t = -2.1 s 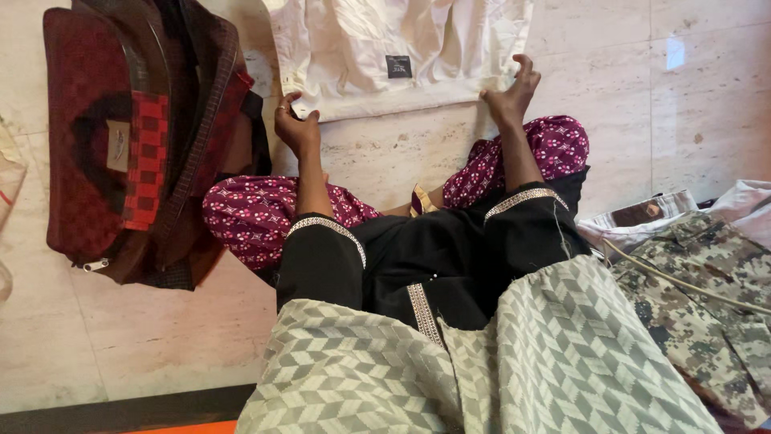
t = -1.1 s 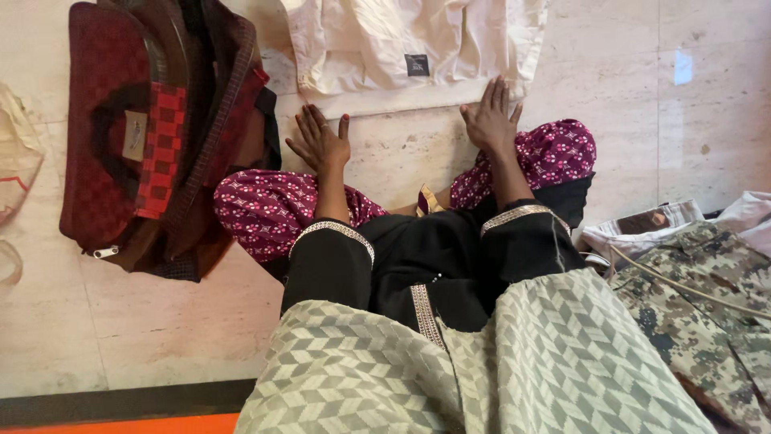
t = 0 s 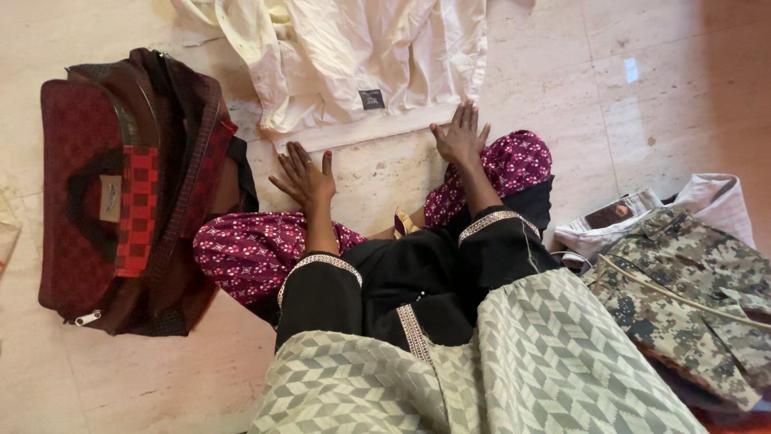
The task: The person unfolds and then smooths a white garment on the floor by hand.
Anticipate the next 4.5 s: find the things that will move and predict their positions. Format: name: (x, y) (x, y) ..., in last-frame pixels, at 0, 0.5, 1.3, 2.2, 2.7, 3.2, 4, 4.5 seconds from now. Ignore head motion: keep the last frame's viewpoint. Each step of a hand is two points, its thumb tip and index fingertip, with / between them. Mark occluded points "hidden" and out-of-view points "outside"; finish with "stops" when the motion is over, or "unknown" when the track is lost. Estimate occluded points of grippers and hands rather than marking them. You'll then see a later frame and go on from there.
white button-up shirt: (367, 48) (368, 35) (368, 22) stops
left hand: (329, 153)/(293, 142) (326, 155)/(290, 151) (322, 149)/(287, 142) (356, 151)/(320, 131) (327, 144)/(292, 135) (332, 148)/(296, 139) (318, 147)/(280, 144) (333, 152)/(300, 139)
right hand: (433, 124)/(464, 101) (435, 121)/(471, 103) (433, 121)/(465, 102) (417, 128)/(443, 102) (434, 117)/(468, 99) (429, 118)/(457, 99) stops

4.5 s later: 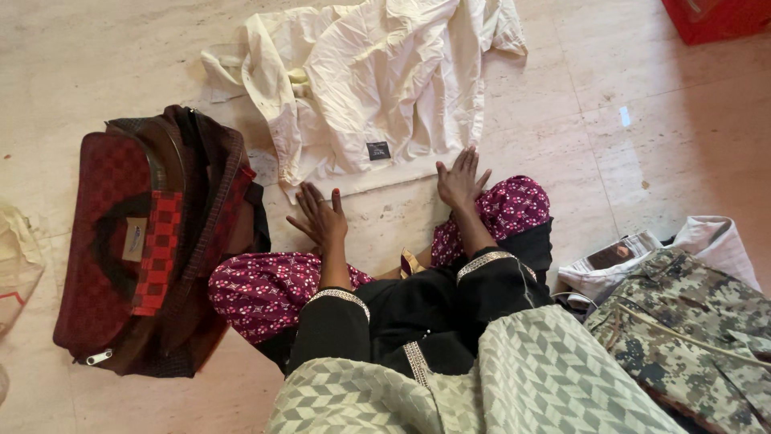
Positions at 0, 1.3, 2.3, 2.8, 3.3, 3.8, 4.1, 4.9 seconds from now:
white button-up shirt: (376, 84) (372, 89) (374, 116) (379, 87) (376, 87) (375, 88) (374, 89) (374, 96)
left hand: (343, 193)/(314, 182) (365, 185)/(360, 181) (379, 191)/(379, 182) (383, 196)/(380, 186) (379, 200)/(380, 194) (388, 198)/(382, 197) (390, 201)/(386, 198) (378, 196)/(378, 176)
right hand: (436, 165)/(462, 150) (403, 182)/(395, 182) (393, 188)/(387, 184) (394, 193)/(387, 182) (390, 199)/(387, 189) (390, 199)/(387, 189) (392, 196)/(390, 188) (395, 192)/(396, 182)

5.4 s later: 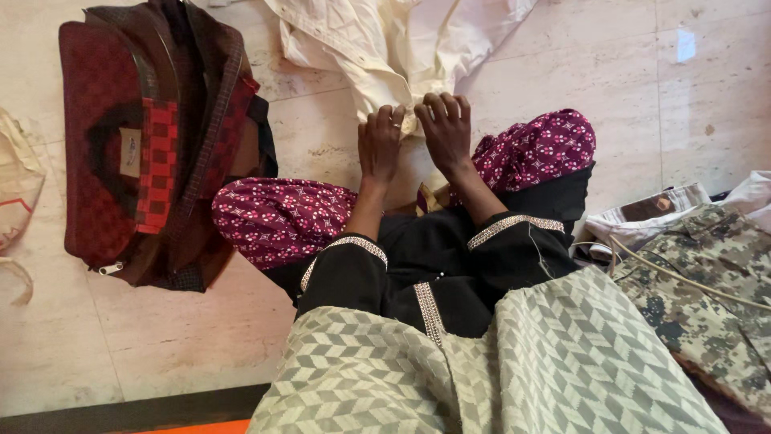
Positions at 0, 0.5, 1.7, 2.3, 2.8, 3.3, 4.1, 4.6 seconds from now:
white button-up shirt: (398, 42) (399, 46) (372, 33) (387, 2) outside outside (392, 2) (387, 7)
left hand: (397, 129)/(403, 107) (404, 131)/(392, 114) (389, 127)/(390, 99) (406, 99)/(391, 100) (406, 107)/(393, 110) (404, 128)/(394, 136) (407, 129)/(400, 132) (401, 134)/(402, 124)
right hand: (424, 117)/(422, 111) (422, 121)/(435, 99) (399, 6)/(389, 1) (418, 110)/(413, 106) (410, 118)/(414, 112) (408, 127)/(410, 125) stops

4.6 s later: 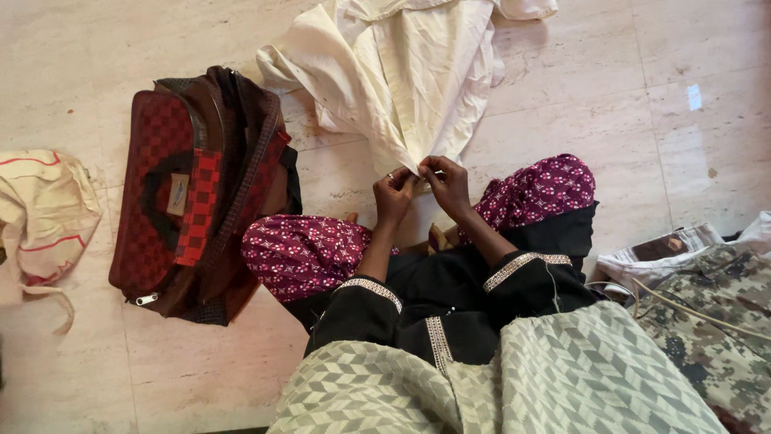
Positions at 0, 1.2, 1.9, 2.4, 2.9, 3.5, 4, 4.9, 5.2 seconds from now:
white button-up shirt: (400, 70) (399, 86) (393, 102) (388, 95) (402, 76) (409, 72) stops
left hand: (413, 176)/(414, 167) (414, 170)/(413, 167) (383, 154)/(384, 153) (381, 148)/(376, 152) (376, 150)/(371, 162) (413, 173)/(409, 170) (414, 179)/(414, 177) (411, 182)/(415, 172) (408, 176)/(410, 174)
right hand: (421, 167)/(421, 164) (422, 166)/(421, 161) (407, 177)/(405, 172) (404, 135)/(405, 137) (414, 140)/(418, 139) (420, 172)/(420, 168) (418, 176)/(418, 173) (412, 180)/(416, 165) (419, 174)/(417, 168)

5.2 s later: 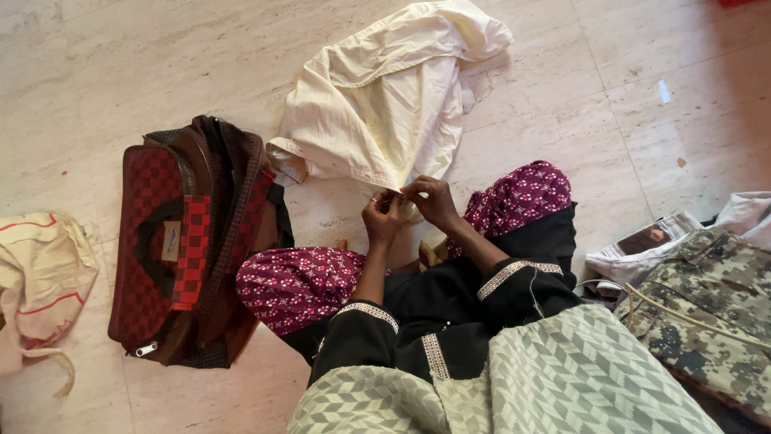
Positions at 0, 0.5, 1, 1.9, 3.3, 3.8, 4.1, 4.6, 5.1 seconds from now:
white button-up shirt: (383, 96) (379, 102) (382, 120) (381, 115) (390, 97) stops
left hand: (397, 196)/(398, 194) (395, 189)/(399, 185) (396, 188)/(400, 181) (377, 180)/(372, 179) (400, 193)/(399, 195) (399, 199)/(401, 193) (396, 197)/(396, 194) (399, 196)/(397, 193) (401, 193)/(399, 188)
right hand: (407, 194)/(404, 188) (406, 187)/(405, 181) (408, 182)/(407, 176) (398, 162)/(401, 159) (406, 190)/(408, 185) (406, 191)/(405, 185) (406, 198)/(398, 188) (405, 196)/(402, 188) (407, 195)/(406, 187)

